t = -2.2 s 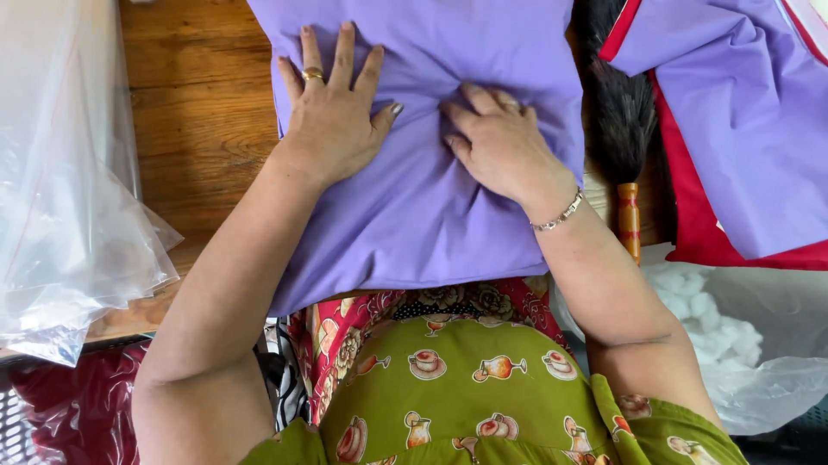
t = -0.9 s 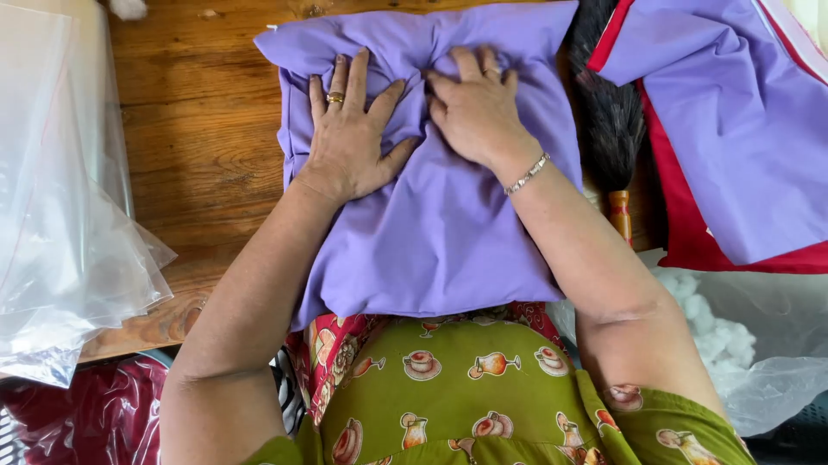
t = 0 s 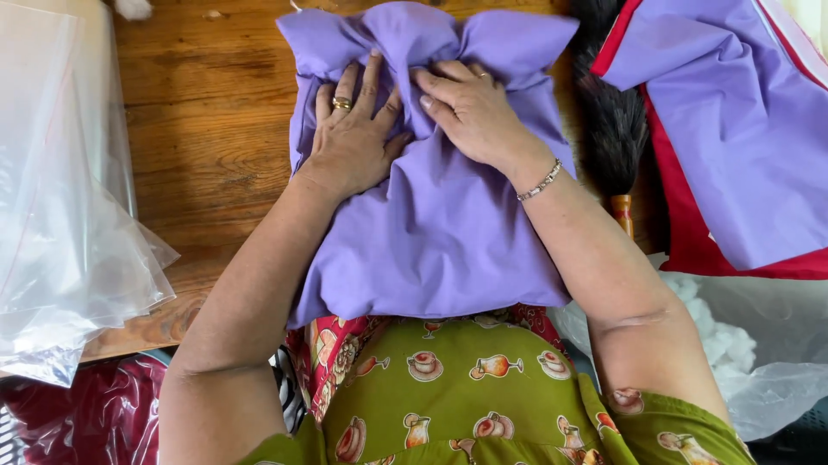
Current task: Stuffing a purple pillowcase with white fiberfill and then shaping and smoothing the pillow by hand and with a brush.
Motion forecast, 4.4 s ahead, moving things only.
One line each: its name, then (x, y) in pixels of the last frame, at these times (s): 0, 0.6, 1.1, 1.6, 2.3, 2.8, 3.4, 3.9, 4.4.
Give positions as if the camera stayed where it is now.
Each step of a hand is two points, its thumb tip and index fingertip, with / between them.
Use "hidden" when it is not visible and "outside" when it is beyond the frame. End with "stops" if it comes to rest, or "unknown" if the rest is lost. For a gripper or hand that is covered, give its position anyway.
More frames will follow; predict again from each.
purple pillow: (430, 161) (437, 153) (438, 139) (434, 169) (446, 140) (418, 154) (436, 122) (438, 116) (435, 113)
left hand: (410, 136)/(405, 82) (398, 115)/(399, 87) (355, 71)/(265, 38) (328, 104)/(341, 89) (350, 85)/(341, 39) (390, 138)/(382, 130) (440, 206)/(434, 151) (438, 216)/(400, 170) (415, 198)/(384, 198)
right hand: (426, 100)/(413, 77) (419, 85)/(410, 58) (514, 39)/(569, 5) (515, 72)/(515, 59) (546, 33)/(547, 31) (435, 150)/(438, 142) (502, 168)/(483, 136) (503, 157)/(517, 116) (502, 170)/(520, 157)

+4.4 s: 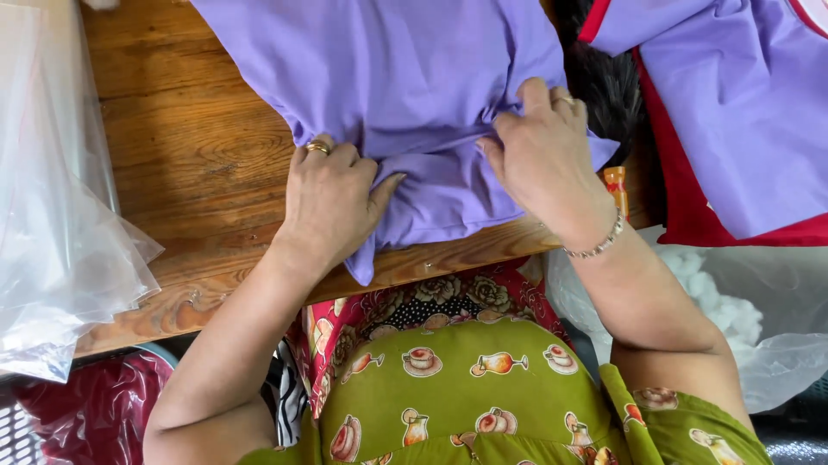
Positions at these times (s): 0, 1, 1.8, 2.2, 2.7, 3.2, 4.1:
purple pillow: (414, 90) (418, 124) (410, 144) (403, 149) (412, 145) (424, 149) (426, 132)
left hand: (397, 181)/(366, 182) (410, 267)/(398, 209) (379, 114)/(363, 81) (376, 89)/(361, 45) (373, 93)/(344, 44) (385, 107)/(352, 50) (398, 147)/(381, 87)
right hand: (487, 148)/(505, 134) (502, 184)/(541, 190) (457, 94)/(486, 99) (422, 52)/(426, 15) (435, 93)/(416, 81) (421, 44)/outside (395, 233)/(374, 190)

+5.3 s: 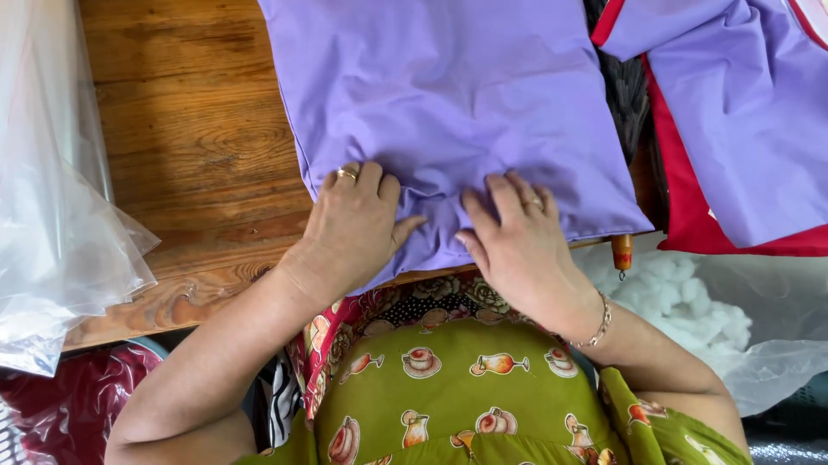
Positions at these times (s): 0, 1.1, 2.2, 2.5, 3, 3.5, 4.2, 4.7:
purple pillow: (446, 103) (419, 99) (384, 152) (389, 157) (418, 130) (419, 123) (446, 131) (444, 137)
black feather duster: (627, 103) (627, 103) (579, 97) (617, 103) (553, 103) (511, 108) (554, 102) (557, 106)
left hand: (421, 225)/(387, 198) (437, 173)/(412, 106) (423, 157)/(350, 128) (459, 219)/(450, 119) (420, 102)/(362, 25) (398, 112)/(330, 51) (444, 173)/(385, 155) (422, 150)/(381, 91)
right hand: (458, 236)/(461, 198) (517, 160)/(542, 161) (592, 181)/(605, 125) (625, 145)/(635, 111) (581, 153)/(582, 103) (553, 169)/(541, 119) (599, 168)/(592, 123) (600, 160)/(594, 115)

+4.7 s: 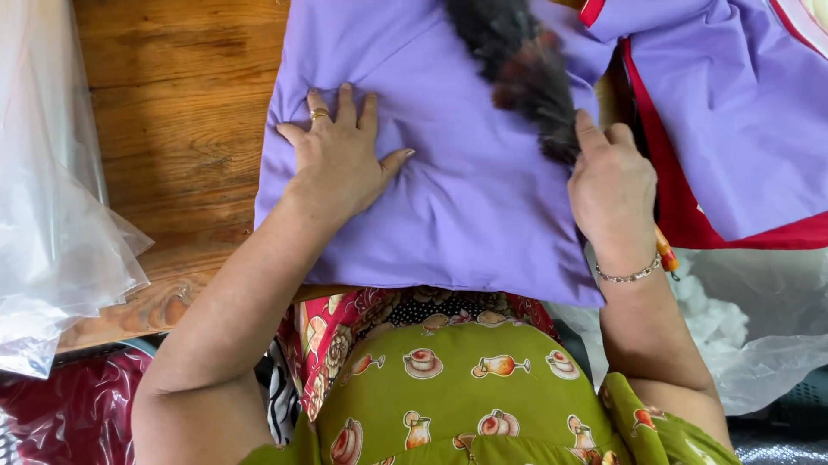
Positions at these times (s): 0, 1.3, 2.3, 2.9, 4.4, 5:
purple pillow: (433, 136) (393, 150) (391, 155) (405, 160) (377, 156) (376, 150)
black feather duster: (541, 101) (436, 122) (504, 104) (444, 102) (556, 89) (413, 105)
left hand: (412, 149)/(370, 92) (395, 130)/(366, 89) (356, 89)/(323, 64) (344, 90)/(305, 71) (399, 121)/(361, 57) (401, 107)/(386, 49)
right hand: (588, 154)/(581, 110) (523, 189)/(507, 147) (560, 177)/(567, 153) (512, 164)/(495, 138) (589, 168)/(585, 114) (503, 170)/(475, 125)

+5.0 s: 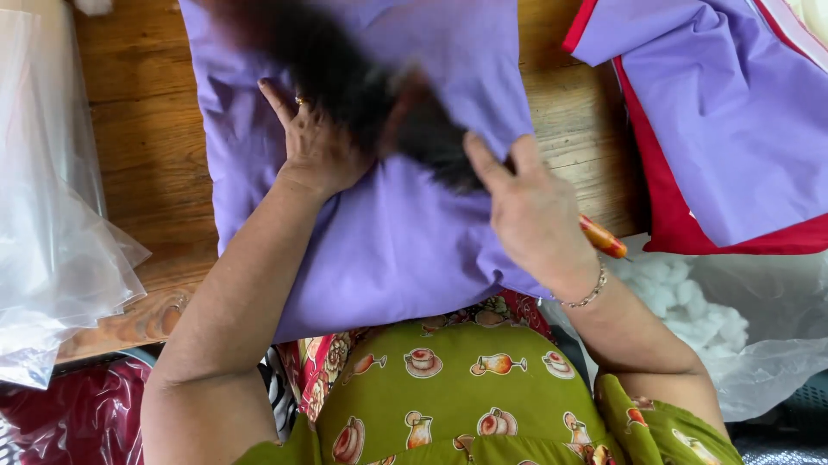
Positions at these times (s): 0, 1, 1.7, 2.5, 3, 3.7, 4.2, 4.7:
purple pillow: (373, 161) (362, 165) (356, 152) (348, 156) (359, 149) (346, 145) (367, 123) (362, 112)
black feather duster: (408, 119) (419, 174) (401, 164) (551, 89) (556, 90) (478, 65) (540, 96) (545, 82)
left hand: (398, 120)/(383, 63) (320, 129)/(311, 128) (349, 160)/(342, 107) (395, 156)/(340, 91) (383, 150)/(339, 102) (390, 131)/(326, 81) (395, 170)/(339, 117) (365, 124)/(305, 81)
right hand: (497, 183)/(469, 138) (499, 228)/(512, 165) (503, 213)/(460, 173) (585, 155)/(577, 105) (585, 161)/(580, 121) (523, 121)/(508, 91) (588, 161)/(580, 112) (592, 149)/(583, 99)

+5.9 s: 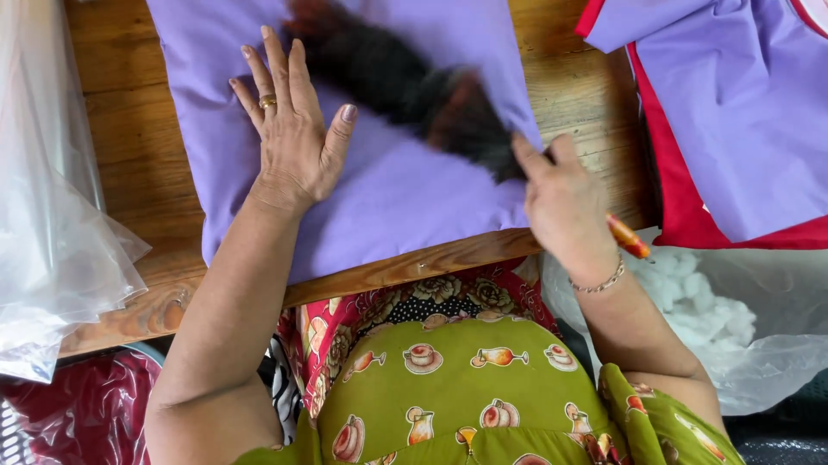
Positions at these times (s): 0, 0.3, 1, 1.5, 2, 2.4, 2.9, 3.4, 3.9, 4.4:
purple pillow: (356, 103) (356, 103) (351, 103) (356, 104) (358, 103) (365, 107) (374, 118) (382, 142) (384, 138) (379, 144)
black feather duster: (453, 114) (408, 165) (497, 81) (513, 71) (520, 67) (509, 80) (465, 80) (461, 91) (531, 84) (490, 102)
left hand: (351, 106)/(293, 39) (346, 112)/(341, 90) (376, 129)/(315, 65) (395, 148)/(325, 70) (395, 149)/(333, 75) (377, 138)/(362, 91) (396, 158)/(400, 148) (392, 162)/(340, 103) (427, 98)/(402, 48) (425, 104)/(405, 61)
right hand: (535, 174)/(517, 136) (503, 225)/(475, 186) (547, 142)/(538, 97) (566, 123)/(552, 82) (572, 128)/(559, 81) (563, 140)/(552, 99) (541, 134)/(522, 98) (537, 139)/(515, 103) (575, 165)/(559, 121) (552, 182)/(532, 127)

